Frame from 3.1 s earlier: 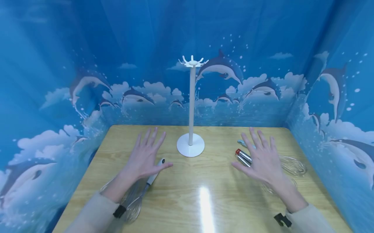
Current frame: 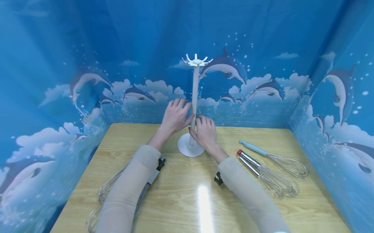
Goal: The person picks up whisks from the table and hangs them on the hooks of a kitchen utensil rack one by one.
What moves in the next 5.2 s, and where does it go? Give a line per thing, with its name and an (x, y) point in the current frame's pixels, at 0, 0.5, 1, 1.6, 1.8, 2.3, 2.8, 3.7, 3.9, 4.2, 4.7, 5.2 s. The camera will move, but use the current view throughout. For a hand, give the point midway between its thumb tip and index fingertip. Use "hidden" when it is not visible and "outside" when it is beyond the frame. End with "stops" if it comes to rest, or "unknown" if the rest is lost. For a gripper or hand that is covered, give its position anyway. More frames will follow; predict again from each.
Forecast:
white utensil rack: (195, 108) (196, 109) (198, 110) (203, 115) (202, 115) (203, 120) (203, 125) (205, 134) (205, 137) (206, 139) stops
left hand: (192, 109) (193, 110) (195, 111) (200, 115) (199, 117) (199, 122) (200, 127) (201, 137) (202, 139) (202, 141) (200, 138) (196, 119)
right hand: (193, 124) (195, 125) (196, 126) (199, 129) (199, 130) (199, 134) (199, 139) (200, 149) (201, 152) (201, 155) (204, 159) (217, 160)

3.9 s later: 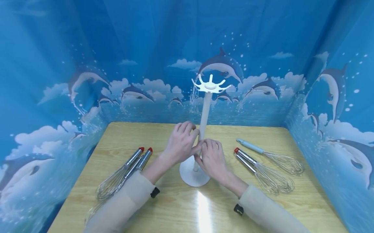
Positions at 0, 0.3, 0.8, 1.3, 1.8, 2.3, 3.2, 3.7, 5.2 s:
left hand: (199, 137) (199, 139) (198, 136) (193, 117) (195, 102) (199, 92) stops
right hand: (198, 150) (199, 153) (201, 156) (214, 158) (228, 159) (235, 162) (241, 162) (239, 162) (234, 164)

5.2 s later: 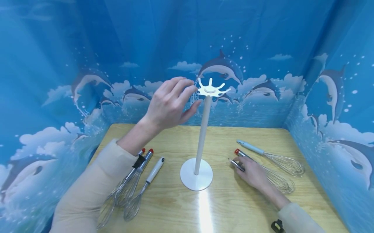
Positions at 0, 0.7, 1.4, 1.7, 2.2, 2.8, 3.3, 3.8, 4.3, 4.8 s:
small all-steel whisk: (249, 174) (245, 168) (240, 160) (237, 157) (231, 152) (230, 144) (228, 135) (232, 127) (233, 122) (232, 122)
right hand: (234, 165) (233, 158) (230, 148) (227, 144) (224, 138) (225, 129) (223, 120) (227, 110) (228, 105) (225, 106)

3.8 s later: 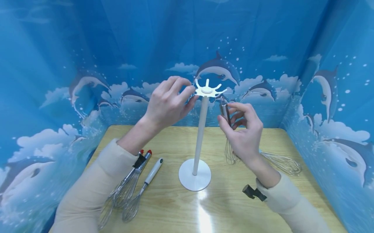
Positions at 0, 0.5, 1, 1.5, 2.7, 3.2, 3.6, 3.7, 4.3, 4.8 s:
small all-steel whisk: (228, 127) (230, 122) (229, 122) (223, 125) (215, 124) (211, 125) stops
right hand: (223, 110) (224, 105) (222, 106) (217, 109) (214, 108) (216, 109) (220, 112) (221, 114) (226, 124) (234, 131)

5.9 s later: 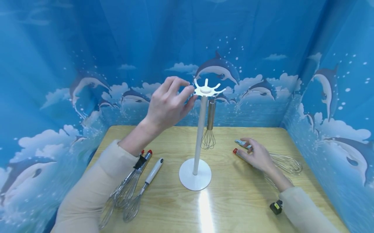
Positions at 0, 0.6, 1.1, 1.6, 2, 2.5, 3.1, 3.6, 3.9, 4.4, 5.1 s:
steel whisk with red cap: (259, 168) (259, 168) (259, 168) (259, 168) (259, 168) (259, 167) (256, 162) (254, 159) (253, 158) (250, 156) (246, 151)
right hand: (239, 145) (239, 147) (239, 149) (239, 152) (238, 153) (238, 152) (237, 148) (234, 145) (233, 144) (231, 141) (230, 136)

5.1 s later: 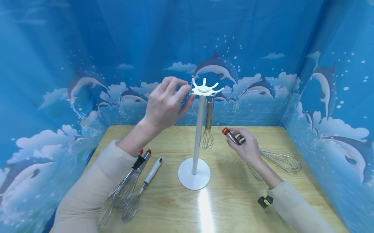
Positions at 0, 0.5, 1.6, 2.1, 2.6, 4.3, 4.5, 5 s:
steel whisk with red cap: (244, 151) (240, 148) (233, 142) (231, 136) (230, 129) (228, 118) (229, 119) (225, 121)
right hand: (228, 135) (225, 133) (225, 124) (225, 118) (227, 109) (225, 95) (224, 95) (220, 98)

